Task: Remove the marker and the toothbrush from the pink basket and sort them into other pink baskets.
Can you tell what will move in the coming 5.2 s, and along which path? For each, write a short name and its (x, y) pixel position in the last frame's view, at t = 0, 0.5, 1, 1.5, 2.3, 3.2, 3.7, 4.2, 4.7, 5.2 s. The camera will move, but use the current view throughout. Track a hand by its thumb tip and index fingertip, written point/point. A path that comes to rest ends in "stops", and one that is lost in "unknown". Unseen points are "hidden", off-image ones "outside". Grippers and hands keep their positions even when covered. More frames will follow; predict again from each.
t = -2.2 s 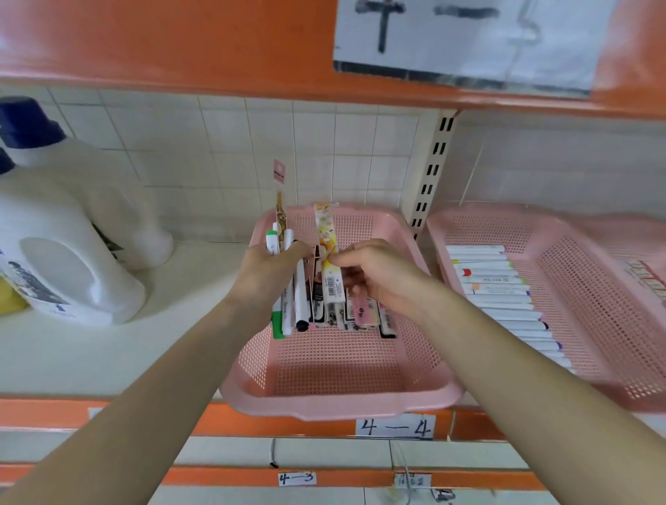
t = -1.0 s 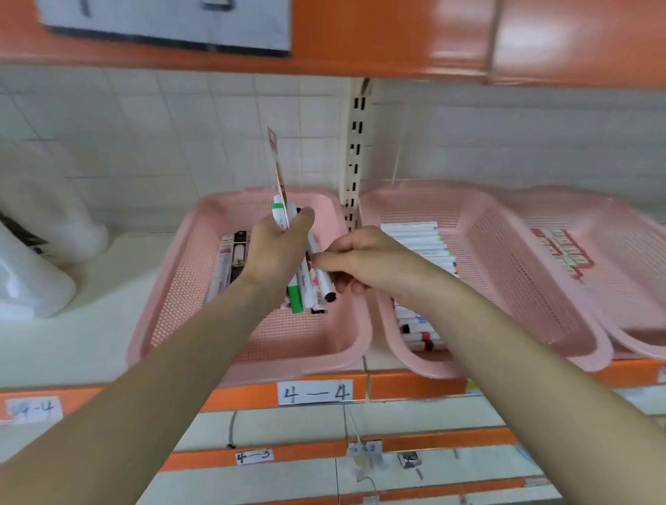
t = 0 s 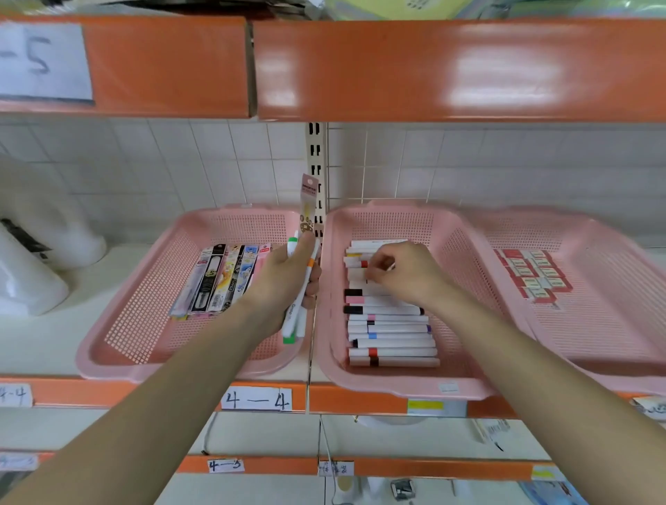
white marker with orange band: (302, 288) (321, 295) (378, 286) (389, 324) stops
white marker with green cap: (291, 289) (310, 286) (316, 302) (296, 324) (143, 294) (213, 271) (314, 304) (317, 336) (339, 322) (342, 325)
pink-topped cartoon toothbrush pack: (307, 224) (315, 219) (322, 241) (319, 269) (243, 255) (262, 274) (277, 289) stops
white marker with light blue band: hidden hidden hidden hidden (167, 306) (250, 276) (372, 286) (384, 338) (390, 339) (395, 340)
plain white marker: hidden hidden hidden hidden hidden hidden hidden (319, 309) (341, 294) (383, 268)
left hand: (310, 231)/(312, 262) (319, 228)/(326, 247) (324, 246)/(329, 264) (325, 267)/(326, 284) (185, 263)/(184, 274) (243, 230)/(247, 246) (318, 250)/(320, 268) (317, 274)/(328, 290) (332, 257)/(346, 273) (313, 246)/(332, 284)
right hand: (366, 269)/(370, 273) (316, 285)/(321, 296) (376, 286)/(378, 297) (376, 296)/(381, 303) (258, 244)/(259, 252) (238, 260)/(247, 266) (376, 288)/(363, 280) (396, 330)/(392, 324) (341, 307)/(345, 309) (405, 283)/(402, 278)

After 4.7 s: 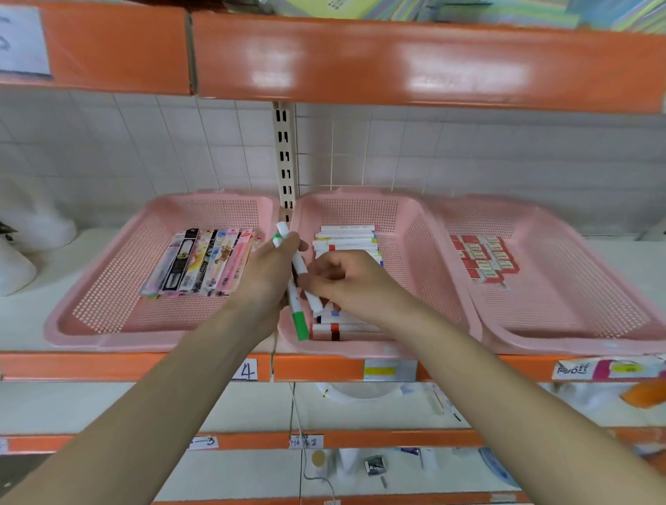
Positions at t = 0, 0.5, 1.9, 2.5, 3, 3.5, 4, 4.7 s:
white marker with green cap: (292, 289) (298, 294) (354, 295) stops
plain white marker: (300, 269) (344, 248) hidden hidden hidden hidden hidden hidden
left hand: (293, 235)/(305, 249) (275, 224)/(293, 259) (336, 288)/(327, 289) (346, 304)/(348, 284) (415, 278)/(406, 241) outside/(663, 286) outside outside
right hand: (298, 279)/(304, 282) (364, 262)/(361, 258) (384, 288)/(375, 288) (377, 299)/(358, 275) (460, 274)/(469, 241) outside outside outside

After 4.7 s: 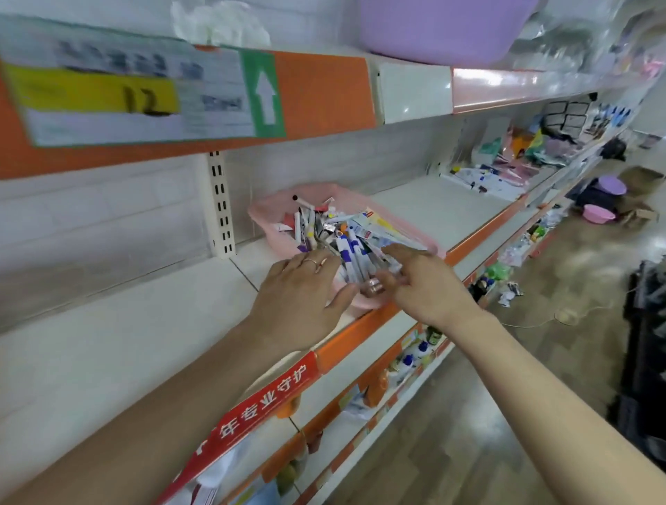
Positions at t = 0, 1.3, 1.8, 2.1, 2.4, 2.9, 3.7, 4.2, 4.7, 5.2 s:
lavender toothbrush pack: hidden (388, 219) (398, 208) (396, 206) (387, 191) (331, 217) outside outside hidden hidden
light blue toothbrush pack: hidden (393, 206) (404, 195) (401, 192) (394, 179) (335, 204) outside hidden hidden hidden
pink toothbrush pack: hidden (384, 227) (391, 219) (389, 217) (381, 202) (332, 236) outside hidden hidden hidden
pale yellow toothbrush pack: hidden hidden (382, 208) (380, 205) (372, 193) hidden hidden hidden hidden hidden
white marker with purple band: (349, 262) (359, 239) (342, 206) (351, 206) (356, 199) (309, 217) outside hidden hidden hidden
white marker with purple cap: hidden (358, 253) (346, 239) (358, 248) (364, 242) (323, 273) outside hidden hidden hidden
left hand: (350, 286)/(336, 261) (374, 259)/(360, 269) (354, 212)/(351, 225) (361, 205)/(369, 219) (371, 198)/(373, 205) (327, 214)/(327, 232) outside unknown
right hand: (380, 272)/(384, 262) (389, 224)/(379, 213) (393, 216)/(382, 211) (393, 211)/(380, 203) (385, 195)/(372, 188) (330, 225)/(316, 227) outside outside unknown

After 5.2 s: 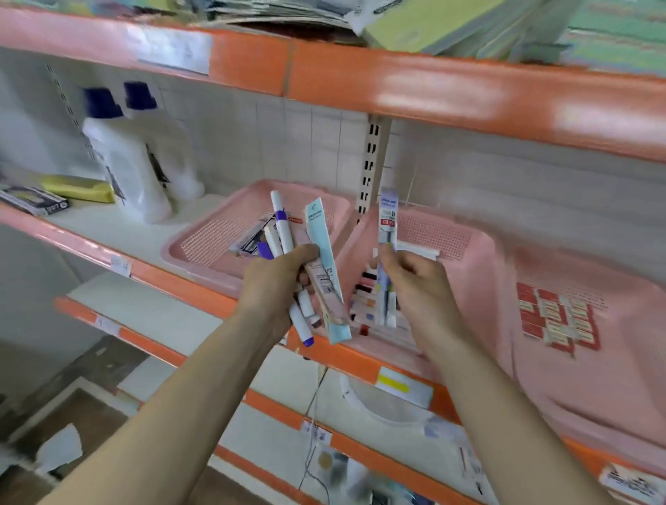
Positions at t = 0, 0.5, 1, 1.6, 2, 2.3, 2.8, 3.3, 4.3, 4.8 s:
lavender toothbrush pack: (386, 257) (325, 248) (264, 224) (258, 215) (255, 210) hidden hidden hidden hidden hidden
light blue toothbrush pack: (327, 269) (265, 245) (226, 214) (219, 210) (221, 210) (227, 208) (251, 208) (261, 217) hidden hidden
white toothbrush pack: hidden hidden hidden hidden hidden hidden (249, 192) (237, 213) (244, 205) (266, 212)
pink toothbrush pack: (319, 273) (255, 248) (212, 212) (202, 203) (206, 201) (212, 201) (232, 215) (225, 211) (231, 207) (228, 206)
white marker with purple band: (283, 231) (230, 213) (195, 184) (204, 177) (207, 176) (212, 176) (233, 188) (223, 186) stops
white marker with purple cap: (287, 295) (228, 266) (190, 229) (188, 214) (191, 213) (197, 213) (221, 226) (209, 221) (215, 218) (209, 215)
white marker with brown cap: (302, 292) (242, 267) (203, 232) (196, 218) (199, 218) (206, 217) (230, 228) (219, 226) (224, 222) hidden
left hand: (315, 249)/(305, 260) (257, 230)/(252, 235) (220, 201)/(211, 205) (214, 192)/(218, 200) (217, 193)/(221, 200) (225, 194)/(224, 197) (247, 203)/(248, 208) (239, 202)/(235, 205) (244, 199)/(242, 201) (239, 196)/(239, 200)
right hand: (384, 246)/(383, 288) (331, 247)/(325, 262) (268, 223)/(264, 226) (234, 242)/(235, 245) (254, 224)/(252, 222) (257, 208)/(252, 214) (238, 209)/(240, 216) (262, 205)/(260, 215) (244, 195)/(243, 200) (263, 193)/(265, 207)

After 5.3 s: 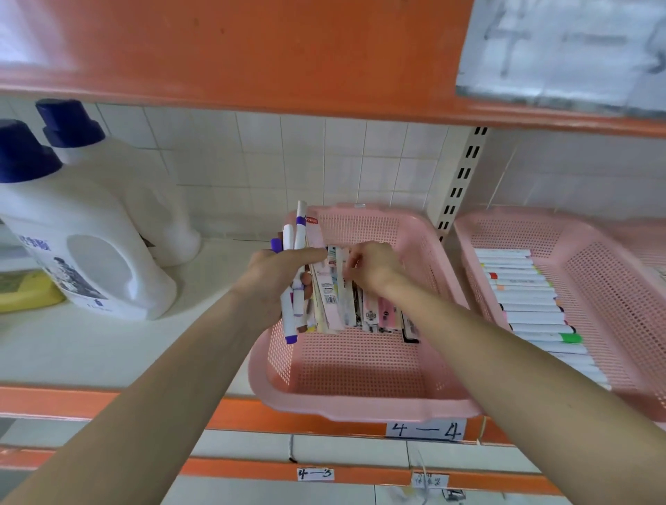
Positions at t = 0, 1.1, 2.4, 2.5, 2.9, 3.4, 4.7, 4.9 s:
pink toothbrush pack: (324, 276) (367, 288) (361, 287) stops
pale yellow toothbrush pack: (315, 297) (339, 282) (347, 284) (347, 285) (368, 278) (388, 291) stops
white marker with purple band: (301, 236) (316, 243) (323, 246) (322, 246) (335, 245) (350, 258) (487, 260) (494, 266)
white marker with purple cap: (285, 292) (301, 296) (313, 298) (311, 298) (326, 296) (326, 303) (484, 330) (487, 325)
white marker with brown cap: hidden (315, 305) (328, 305) (325, 307) (340, 302) (341, 305) (499, 340) (501, 328)
left hand: (325, 255)/(316, 260) (342, 263)/(332, 266) (353, 264)/(347, 269) (350, 263)/(343, 268) (363, 247)/(354, 267) (345, 256)/(353, 270) (490, 278)/(510, 291) (486, 273)/(506, 287)
right hand: (351, 270)/(348, 275) (369, 275)/(367, 282) (372, 283)/(376, 285) (371, 285)/(376, 294) (369, 279)/(371, 288) (407, 297)/(400, 281) (507, 256)/(492, 254) (510, 257)/(499, 254)

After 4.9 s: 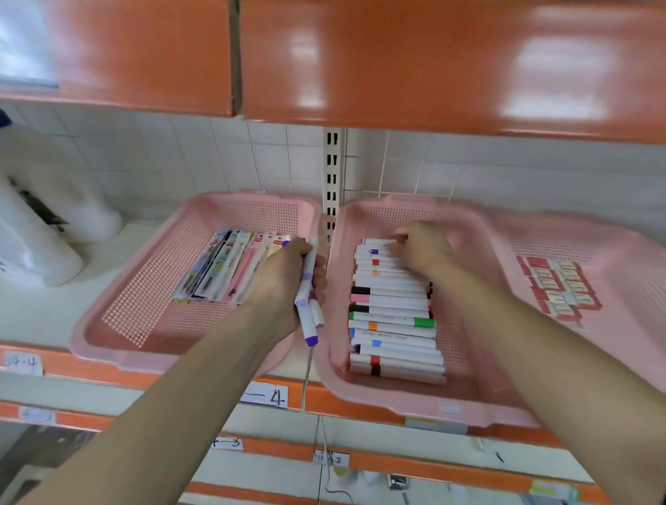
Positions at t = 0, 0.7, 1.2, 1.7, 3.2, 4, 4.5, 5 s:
white marker with purple cap: (301, 299) (334, 296) (331, 279) (333, 279) (337, 273) (355, 270) (387, 277) (406, 343)
white marker with lavender band: (306, 276) (382, 279) (390, 238) (381, 241) (389, 248) stops
white marker with brown cap: (315, 303) (331, 268) (342, 244) (351, 257) (390, 240) stops
white marker with magenta band: hidden hidden (339, 275) (343, 266) (339, 250) (357, 250) (386, 261) (413, 268)
left hand: (312, 252)/(320, 264) (358, 239)/(361, 256) (341, 232)/(350, 241) (354, 244)/(364, 247) (335, 217)/(345, 236) (352, 211)/(352, 240) (383, 225)/(382, 257) (405, 346)/(402, 331)
right hand: (393, 243)/(387, 241) (374, 271)/(369, 266) (410, 237)/(400, 235) (395, 243)/(384, 241) (424, 241)/(414, 241) (413, 238)/(405, 233) (396, 275)/(386, 270) (447, 281)/(437, 278)

